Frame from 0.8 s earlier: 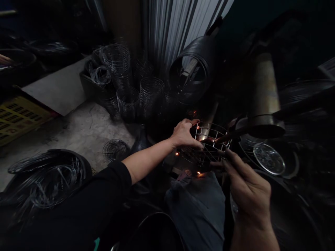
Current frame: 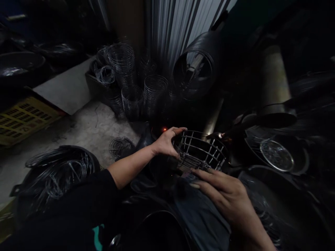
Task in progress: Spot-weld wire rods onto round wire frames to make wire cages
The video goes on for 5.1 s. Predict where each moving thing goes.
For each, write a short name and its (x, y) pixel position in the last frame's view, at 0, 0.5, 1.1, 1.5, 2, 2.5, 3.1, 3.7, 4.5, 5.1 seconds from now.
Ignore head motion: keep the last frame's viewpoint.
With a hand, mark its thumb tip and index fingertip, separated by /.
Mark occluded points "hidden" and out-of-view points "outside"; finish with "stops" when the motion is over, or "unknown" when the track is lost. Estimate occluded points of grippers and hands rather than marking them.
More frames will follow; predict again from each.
round wire cage: (200, 153) (206, 158) (213, 145) (214, 141) (213, 137) (201, 152) (206, 157) (214, 144) (213, 136) (204, 147)
left hand: (184, 160)/(188, 130) (193, 166)/(198, 136) (198, 153)/(203, 125) (199, 145)/(204, 119) (200, 144)/(196, 109) (184, 158)/(186, 128) (196, 166)/(198, 136) (201, 152)/(204, 124) (204, 141)/(203, 115) (190, 154)/(191, 125)
right hand: (197, 179)/(191, 172) (207, 171)/(201, 163) (216, 154)/(211, 149) (219, 144)/(215, 141) (214, 165)/(214, 155) (199, 180)/(194, 172) (206, 170)/(200, 163) (215, 153)/(210, 150) (225, 159)/(226, 149) (200, 176)/(196, 170)

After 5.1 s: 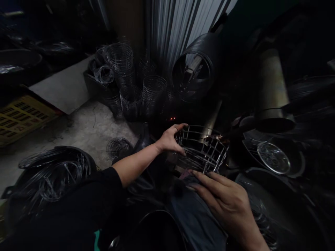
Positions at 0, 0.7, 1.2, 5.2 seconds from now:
round wire cage: (202, 149) (207, 156) (213, 147) hidden
left hand: (188, 156)/(189, 126) (196, 167)/(202, 135) (202, 156)/(207, 127) unknown
right hand: (198, 180)/(193, 173) (207, 171)/(200, 164) (215, 156)/(209, 152) outside

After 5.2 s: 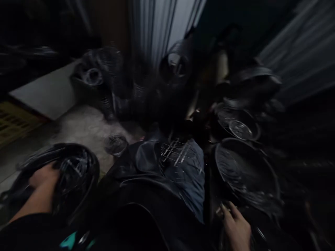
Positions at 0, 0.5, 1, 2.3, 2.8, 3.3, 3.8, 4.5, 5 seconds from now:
round wire cage frame: (177, 157) (177, 157) (177, 157) (184, 143) (185, 156) (182, 161) (183, 156) stops
thin wire ring: hidden hidden (134, 136) hidden (149, 156) (148, 148) hidden hidden (152, 144)
right hand: (225, 207)/(223, 206) (237, 186)/(239, 182) (235, 166)/(237, 171) (277, 81)/(285, 78) unknown

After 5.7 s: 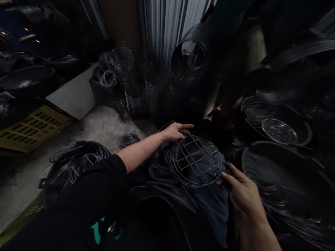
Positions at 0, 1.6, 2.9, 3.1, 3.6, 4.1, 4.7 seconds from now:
round wire cage frame: (197, 160) (196, 162) (192, 166) (195, 161) (196, 161) (194, 162) (206, 170)
thin wire ring: (175, 137) hidden (206, 157) (201, 158) (198, 160) (195, 159) (203, 165)
bunch of wire rings: (196, 164) (194, 165) (193, 167) (193, 167) (194, 166) (192, 165) (197, 171)
left hand: (184, 140)/(193, 126) (175, 157)/(189, 133) (181, 146)/(184, 119) (180, 141)/(187, 123) (182, 143)/(186, 127) (181, 144)/(186, 134) (199, 159)/(196, 142)
right hand: (220, 171)/(223, 162) (210, 180)/(218, 162) (230, 153)/(234, 146) (224, 158)/(228, 152) (221, 160)/(221, 155) (215, 166)/(218, 156) (224, 191)/(231, 175)

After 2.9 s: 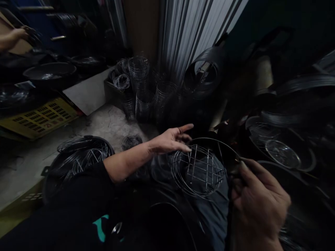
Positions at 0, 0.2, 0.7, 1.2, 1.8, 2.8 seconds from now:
round wire cage frame: (200, 169) (201, 168) (200, 169) (198, 169) (205, 176) (204, 161)
thin wire ring: (212, 165) (206, 166) (202, 168) (199, 167) (207, 173) hidden
left hand: (189, 151)/(194, 127) (187, 147)/(196, 131) (188, 149)/(193, 135) (187, 151)/(193, 142) (205, 166)/(202, 150) (204, 159)/(201, 135)
right hand: (236, 163)/(240, 158) (229, 169)/(233, 164) (225, 171)/(225, 167) (218, 176)/(221, 167) (226, 201)/(234, 187) outside

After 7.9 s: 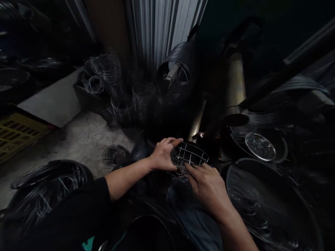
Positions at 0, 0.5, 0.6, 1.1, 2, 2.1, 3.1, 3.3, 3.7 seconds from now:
round wire cage frame: (189, 160) (196, 151) (196, 149) (198, 144) (196, 136) (195, 136) (190, 157) (195, 150) (197, 145)
left hand: (183, 170)/(184, 140) (189, 161)/(188, 131) (190, 159)/(189, 130) (191, 152)/(191, 126) (184, 149)/(177, 114) (183, 149)/(173, 119) (181, 165)/(180, 138) (184, 159)/(183, 132) (186, 154)/(183, 129)
right hand: (189, 174)/(185, 165) (196, 162)/(192, 158) (197, 160)/(193, 156) (199, 153)/(195, 150) (199, 173)/(199, 163) (195, 178)/(197, 164) (195, 169)/(189, 163) (199, 162)/(193, 157) (200, 154)/(195, 150)

